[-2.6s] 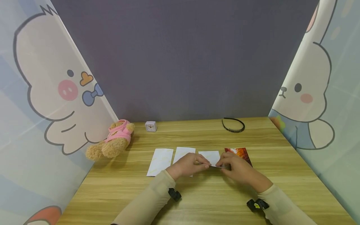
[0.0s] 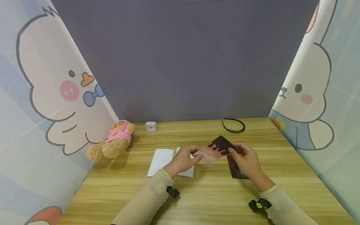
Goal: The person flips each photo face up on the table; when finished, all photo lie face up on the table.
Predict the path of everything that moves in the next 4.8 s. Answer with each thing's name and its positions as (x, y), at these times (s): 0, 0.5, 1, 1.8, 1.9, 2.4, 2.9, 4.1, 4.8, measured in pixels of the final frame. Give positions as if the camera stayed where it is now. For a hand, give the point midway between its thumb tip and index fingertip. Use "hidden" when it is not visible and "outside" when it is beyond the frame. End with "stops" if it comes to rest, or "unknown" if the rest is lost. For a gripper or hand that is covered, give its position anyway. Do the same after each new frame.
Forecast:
pink sunset photo with silhouettes: (214, 151) (213, 151) (213, 153) (212, 159) (211, 159) (210, 161) (209, 161) (212, 149) (215, 145)
right hand: (232, 150) (231, 150) (231, 150) (230, 151) (229, 152) (225, 156) (223, 159) (227, 156) (227, 156)

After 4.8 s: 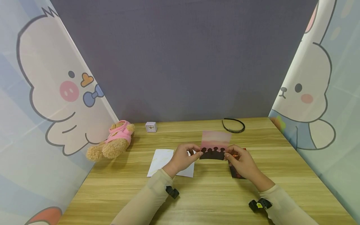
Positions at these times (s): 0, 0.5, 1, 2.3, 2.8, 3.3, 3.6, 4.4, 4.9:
pink sunset photo with silhouettes: (215, 145) (215, 144) (214, 144) (213, 146) (212, 148) (211, 150) (210, 151) (211, 156) (211, 160)
left hand: (203, 155) (203, 155) (203, 154) (202, 155) (202, 156) (202, 158) (201, 159) (202, 163) (202, 166)
right hand: (227, 156) (227, 156) (227, 156) (227, 151) (224, 153) (223, 157) (222, 159) (223, 164) (223, 168)

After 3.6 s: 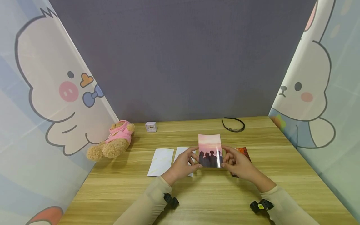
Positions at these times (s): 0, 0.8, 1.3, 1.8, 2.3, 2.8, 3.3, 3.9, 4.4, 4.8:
pink sunset photo with silhouettes: (210, 151) (211, 155) (211, 159) (211, 162) stops
left hand: (201, 159) (202, 162) (202, 166) (202, 169) (202, 171) (202, 173) (202, 172) (202, 172) (202, 168) (199, 166)
right hand: (222, 158) (222, 163) (223, 167) (223, 169) (223, 170) (223, 171) (223, 173) (223, 172) (223, 169) (221, 163)

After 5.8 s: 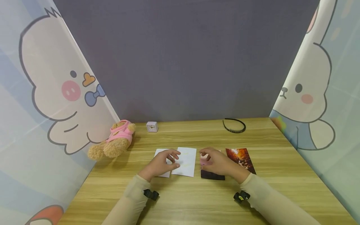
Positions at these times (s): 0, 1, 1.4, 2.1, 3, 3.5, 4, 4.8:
left hand: (179, 163) (175, 171) (176, 171) (177, 172) (177, 173) (177, 172) (177, 171) (177, 165)
right hand: (200, 162) (187, 170) (187, 172) (187, 174) (187, 177) (187, 176) (188, 176) (189, 171)

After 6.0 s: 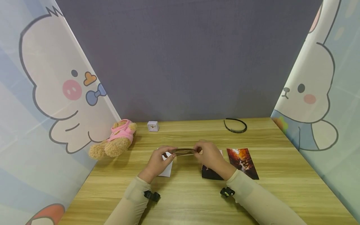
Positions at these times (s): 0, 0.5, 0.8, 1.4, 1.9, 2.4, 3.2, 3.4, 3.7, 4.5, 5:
ramen bowl photo: (185, 152) (185, 150) (185, 151) (185, 151) (185, 151) (185, 151) (185, 156) (186, 158) (185, 160) (183, 156) (182, 154)
right hand: (193, 155) (192, 150) (192, 149) (195, 147) (195, 147) (196, 147) (194, 143) (193, 145) (191, 148) (195, 149) (198, 152)

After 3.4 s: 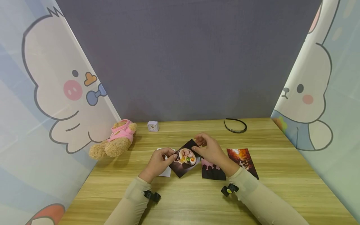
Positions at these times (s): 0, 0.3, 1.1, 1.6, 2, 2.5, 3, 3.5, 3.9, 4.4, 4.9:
ramen bowl photo: (186, 158) (185, 160) (183, 157) (182, 154) (180, 150) (179, 146) (180, 144) (182, 144) (183, 144) (185, 144) (186, 145)
left hand: (175, 159) (176, 159) (174, 156) (172, 156) (172, 155) (173, 159) (173, 158) (173, 155) (173, 153) stops
right hand: (193, 145) (191, 148) (195, 149) (198, 152) (198, 153) (197, 154) (196, 156) (196, 154) (195, 154) (196, 153) (196, 150)

